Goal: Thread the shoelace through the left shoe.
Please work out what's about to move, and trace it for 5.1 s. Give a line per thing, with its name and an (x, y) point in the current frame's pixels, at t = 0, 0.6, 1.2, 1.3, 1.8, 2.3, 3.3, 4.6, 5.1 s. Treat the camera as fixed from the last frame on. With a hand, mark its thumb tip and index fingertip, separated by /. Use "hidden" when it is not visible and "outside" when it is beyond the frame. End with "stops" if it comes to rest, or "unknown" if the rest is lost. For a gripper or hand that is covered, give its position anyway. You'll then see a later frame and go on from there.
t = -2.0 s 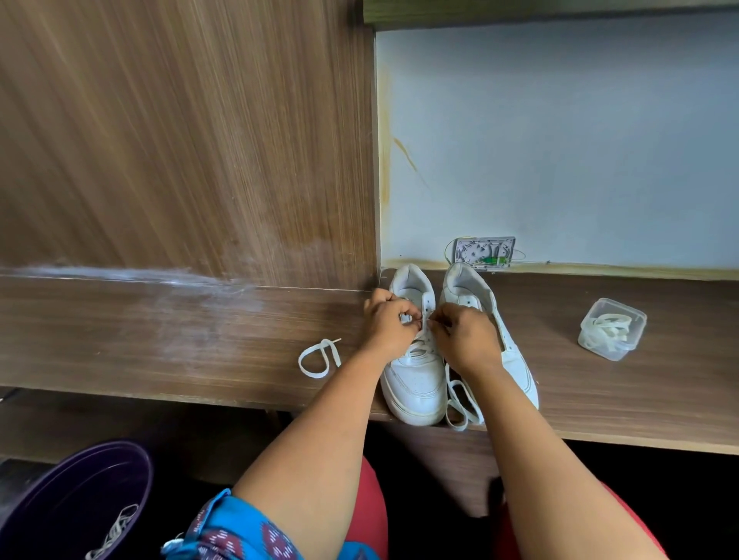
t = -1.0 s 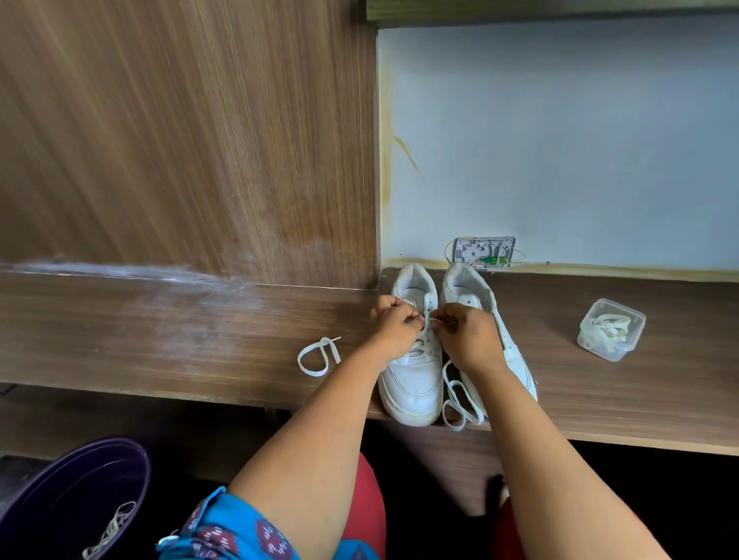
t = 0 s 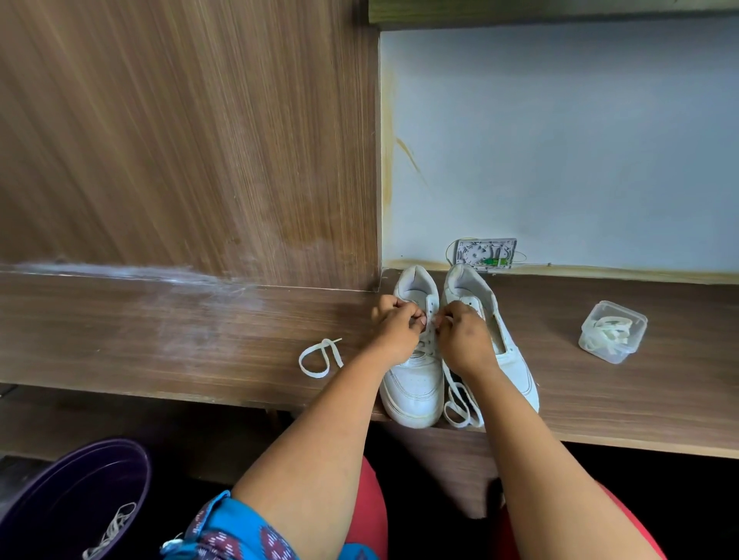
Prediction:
white sneaker: (412, 363) (434, 405) (434, 405) (434, 405) (434, 405) (415, 365) (411, 355) stops
white shoelace: (424, 342) (466, 358) (437, 330) (430, 325) (386, 352) (422, 342) (410, 338) (409, 340) (416, 338)
left hand: (418, 317)/(419, 318) (462, 287)/(466, 300) (422, 280)/(431, 288) (377, 287)/(389, 295) (491, 297)/(491, 324) (411, 315)/(398, 309) (396, 317)/(401, 319) (392, 314)/(393, 319) (408, 318)/(398, 316)
right hand: (445, 317)/(442, 318) (468, 290)/(471, 311) (505, 296)/(506, 320) (509, 300)/(506, 317) (498, 285)/(500, 274) (440, 292)/(435, 293) (409, 314)/(409, 314) (416, 316)/(411, 312) (449, 296)/(443, 305)

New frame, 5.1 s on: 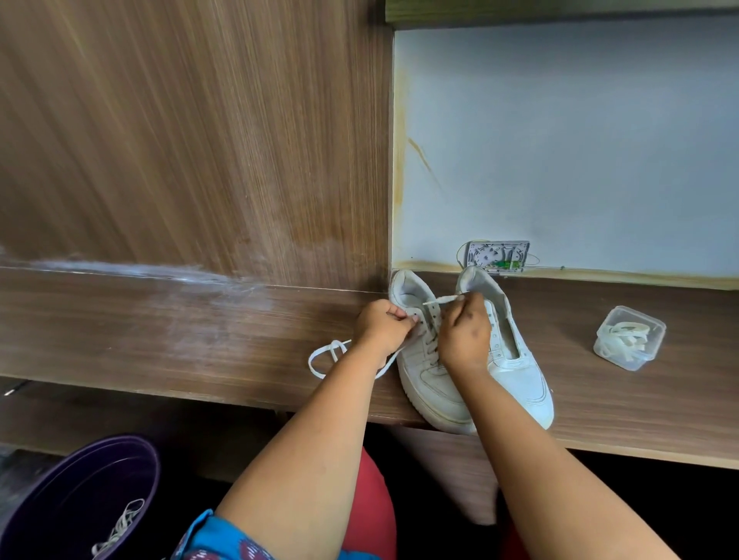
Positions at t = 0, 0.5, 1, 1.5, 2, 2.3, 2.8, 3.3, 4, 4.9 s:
white shoelace: (427, 341) (416, 325) (411, 363) (418, 355) (420, 355) (422, 352) (429, 343) (426, 339) (426, 339) (433, 339)
left hand: (419, 320)/(408, 319) (414, 312)/(414, 318) (407, 299)/(407, 323) (407, 321)/(409, 329) (419, 318)/(408, 331) (409, 309)/(406, 310) (421, 301)/(409, 307) (415, 302)/(412, 313) (415, 304)/(411, 312) (427, 321)/(423, 335)
right hand: (462, 299)/(455, 308) (418, 326)/(411, 315) (420, 319)/(424, 320) (423, 318)/(424, 321) (423, 319)/(421, 323) (429, 314)/(426, 321) (448, 304)/(445, 310) (424, 319)/(424, 314) (423, 313)/(424, 307) (457, 273)/(454, 279)

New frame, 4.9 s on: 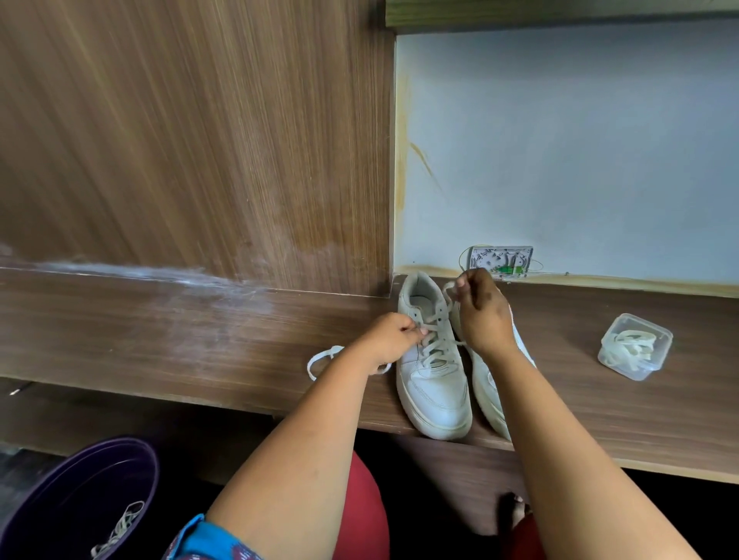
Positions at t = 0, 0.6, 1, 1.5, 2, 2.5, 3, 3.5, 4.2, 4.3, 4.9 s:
white shoelace: (433, 346) (433, 348) (436, 335) (441, 357) (464, 350) (422, 319) (429, 340) stops
left hand: (427, 328)/(422, 341) (422, 275)/(430, 288) (434, 289)/(431, 311) (455, 303)/(450, 300) (456, 320)/(455, 298) (298, 221)/(291, 219) (419, 285)/(421, 282) (434, 313)/(435, 312) (403, 301)/(405, 271) (439, 313)/(442, 304) (436, 308)/(440, 310)
right hand: (457, 280)/(454, 285) (421, 308)/(427, 294) (468, 320)/(479, 281) (458, 328)/(439, 296) (509, 290)/(494, 304) (464, 316)/(464, 312) (450, 318)/(444, 317) (454, 317)/(439, 293) (463, 322)/(442, 302) (459, 320)/(443, 301) (466, 321)/(444, 302)

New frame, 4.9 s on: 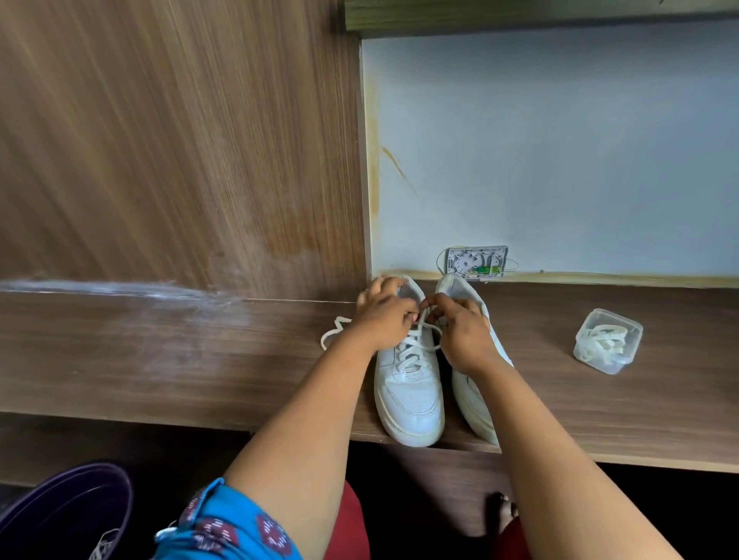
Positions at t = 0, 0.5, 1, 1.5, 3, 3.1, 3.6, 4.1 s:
white shoelace: (411, 345) (407, 346) (404, 340) (403, 330) (407, 345) stops
left hand: (413, 312)/(418, 314) (413, 313)/(409, 316) (406, 289)/(401, 302) (392, 273)/(395, 290) (411, 310)/(389, 319) (405, 309)/(391, 319) (388, 313)/(389, 316) (392, 322)/(390, 318)
right hand: (443, 324)/(421, 306) (450, 327)/(422, 306) (439, 316)/(425, 298) (428, 295)/(437, 269) (421, 310)/(415, 304) (417, 313)/(405, 307) (409, 317)/(401, 317) (406, 321)/(396, 317)

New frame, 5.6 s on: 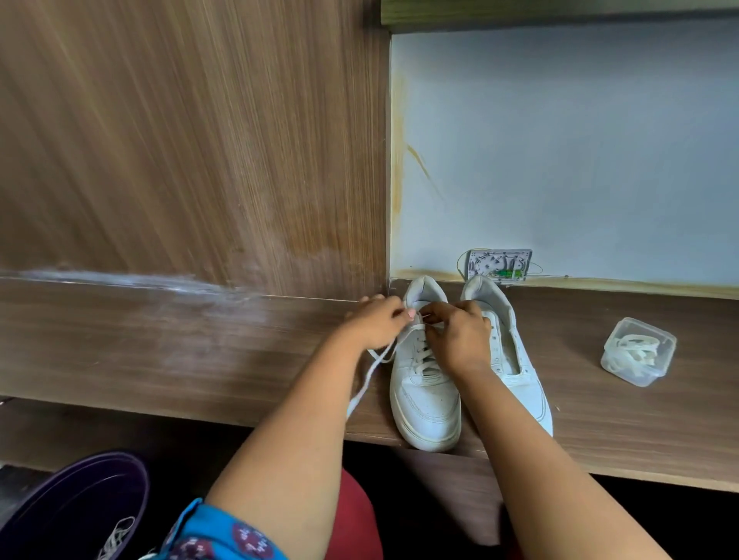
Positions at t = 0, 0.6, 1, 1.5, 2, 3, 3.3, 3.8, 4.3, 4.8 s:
white shoelace: (406, 341) (389, 340) (406, 341) (401, 341) (407, 339) (408, 341) (414, 337) (411, 339) (401, 338) (397, 342)
left hand: (412, 308)/(400, 316) (369, 311)/(358, 320) (405, 315)/(408, 324) (387, 310)/(388, 323) (411, 319)/(407, 325) (405, 317)/(402, 318) (413, 314)/(409, 326) (409, 321)/(405, 318) (386, 314)/(383, 320) (353, 306)/(355, 301)

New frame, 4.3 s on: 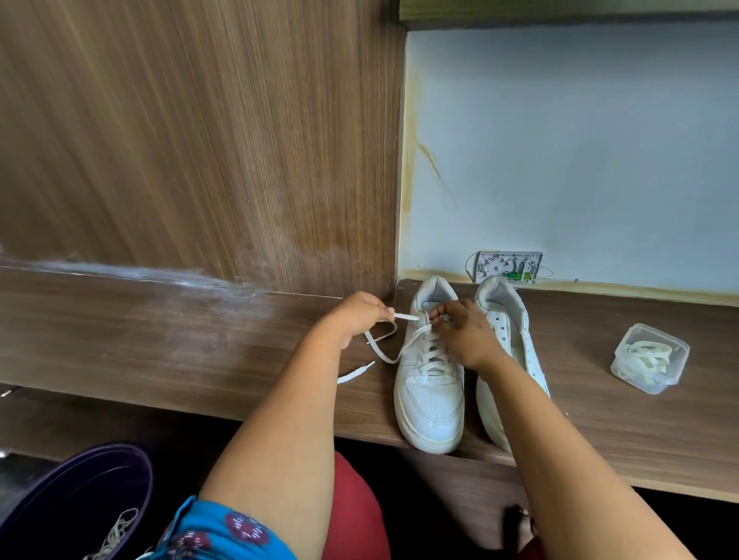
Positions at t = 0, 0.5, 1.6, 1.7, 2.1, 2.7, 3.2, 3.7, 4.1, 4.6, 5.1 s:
white shoelace: (410, 338) (406, 343) (399, 345) (394, 349) (424, 342) (434, 352) stops
left hand: (396, 314)/(393, 320) (362, 305)/(364, 301) (412, 252)/(419, 262) (426, 259)/(428, 278) (403, 237)/(405, 248) (426, 277)/(438, 293) (432, 304)/(437, 308) (439, 324)/(441, 324) (438, 318)/(443, 317) (441, 318)/(441, 328) (443, 317)/(440, 324)
right hand: (436, 319)/(429, 318) (448, 319)/(435, 311) (421, 316)/(430, 303) (421, 296)/(425, 281) (447, 327)/(456, 333) (447, 332)/(439, 327) (448, 310)/(458, 319) (460, 323)/(475, 306) (456, 321)/(469, 306) (505, 299)/(506, 283) (481, 308)/(480, 319)

